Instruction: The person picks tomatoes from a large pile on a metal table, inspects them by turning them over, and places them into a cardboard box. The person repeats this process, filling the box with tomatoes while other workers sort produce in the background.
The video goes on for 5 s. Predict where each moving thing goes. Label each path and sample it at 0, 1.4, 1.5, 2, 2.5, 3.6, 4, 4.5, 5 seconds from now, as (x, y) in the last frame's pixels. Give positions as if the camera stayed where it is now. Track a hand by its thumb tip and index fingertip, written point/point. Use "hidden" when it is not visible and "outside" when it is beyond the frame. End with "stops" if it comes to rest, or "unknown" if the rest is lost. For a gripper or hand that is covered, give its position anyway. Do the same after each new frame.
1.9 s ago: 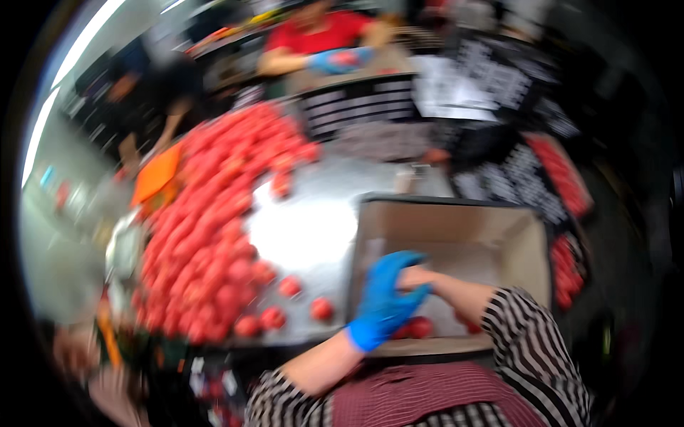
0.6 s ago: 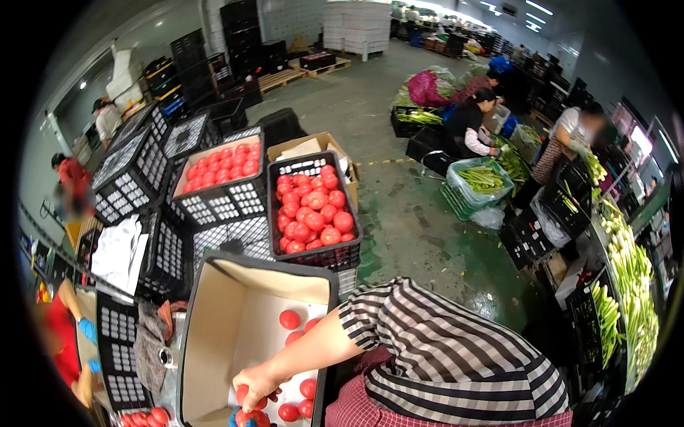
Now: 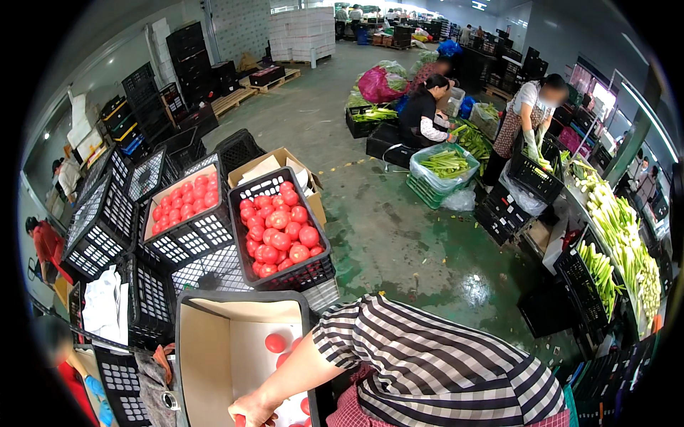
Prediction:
red tomato: (240, 421) hidden hidden outside outside outside outside outside outside
left hand: outside outside/(248, 426) outside/(248, 421) outside outside/(245, 424) outside/(253, 424) outside outside outside
right hand: outside (237, 422)/(253, 425) (237, 422)/(247, 424) (245, 423)/(236, 424) (242, 426)/(240, 423) outside/(238, 423) outside/(222, 423) (298, 421)/(276, 422) (323, 410)/outside

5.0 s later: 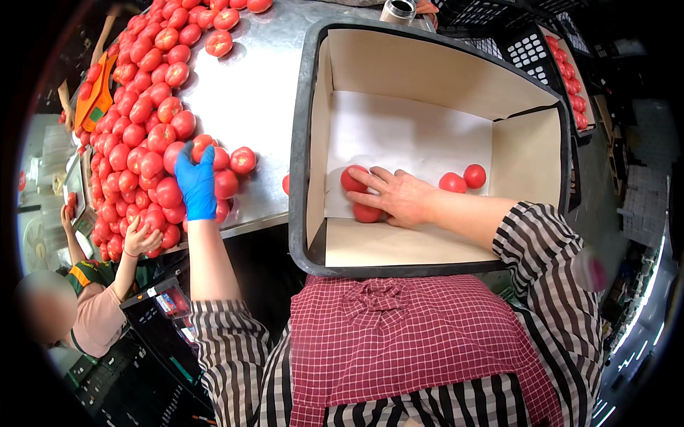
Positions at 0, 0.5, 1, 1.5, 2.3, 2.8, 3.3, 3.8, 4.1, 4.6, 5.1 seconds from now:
red tomato: (355, 179) (354, 166) (421, 158) (414, 175) (394, 153) (385, 153) (390, 153) (379, 152) (370, 146) (359, 144) (376, 127)
red tomato: (368, 209) (356, 198) (468, 139) (457, 147) (442, 151) (445, 142) (422, 176) (443, 163) (571, 159) hidden hidden
left hand: (212, 146)/(196, 140) (364, 116)/(370, 90) (421, 198)/(412, 128) (428, 212)/(430, 138) (394, 136)/(397, 133) (377, 117)/(399, 136) (382, 117)/(408, 136) (385, 149)/(391, 128) (374, 154)/(376, 117) (353, 104)/(379, 111) (355, 93)/(379, 98)
right hand: (387, 215)/(354, 196) (367, 213)/(347, 185) (511, 129)/(427, 133) (497, 125)/(421, 143) (474, 132)/(429, 122) (476, 152)/(438, 116) (391, 197)/(419, 110) (436, 183)/(442, 127) (577, 161)/(573, 142) (588, 185)/(585, 181) (461, 188)/(469, 159)

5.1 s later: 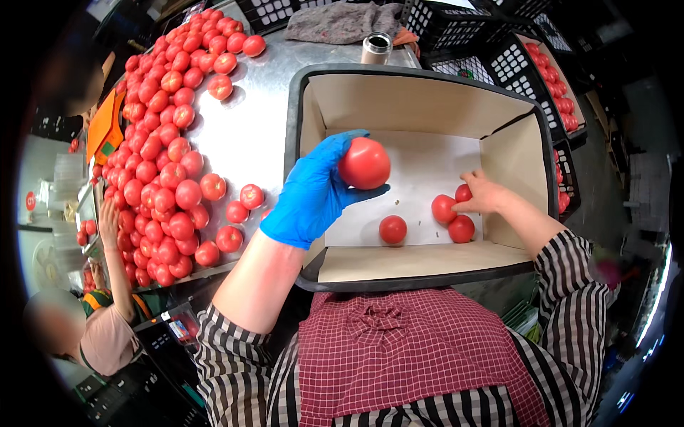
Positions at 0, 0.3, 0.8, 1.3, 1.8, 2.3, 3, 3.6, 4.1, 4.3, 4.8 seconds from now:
red tomato: (363, 163) (360, 162) (354, 177) (370, 240) (355, 215) (353, 217) (349, 219) (216, 199) hidden hidden hidden
red tomato: (464, 193) (451, 190) (443, 209) (424, 250) (434, 211) (425, 189) (419, 186) (454, 178) (579, 156) (576, 188) hidden
red tomato: (445, 208) (443, 210) (434, 207) (425, 209) (386, 160) (378, 156) (373, 154) (190, 194) hidden hidden hidden
red tomato: (392, 230) (392, 230) (392, 230) (392, 230) (392, 230) (392, 230) (392, 230) (392, 230) (392, 230) (392, 230) (364, 219)
left hand: (341, 136)/(364, 136) (337, 128)/(357, 137) (338, 130)/(360, 146) (408, 218)/(416, 183) (370, 163)/(382, 156) (349, 142)/(384, 151) (345, 139)/(391, 147) (214, 203)/(207, 201) (256, 148)/(247, 118) (391, 222)/(425, 196) (369, 220)/(381, 209)
right hand: (457, 209)/(463, 179) (441, 220)/(450, 191) (437, 224)/(437, 196) (448, 174)/(393, 218) (456, 167)/(400, 186) (410, 221)/(426, 153) (409, 220)/(426, 162) (449, 208)/(454, 142) (584, 166)/(580, 150) (587, 190)/(576, 185) (526, 178)/(519, 173)

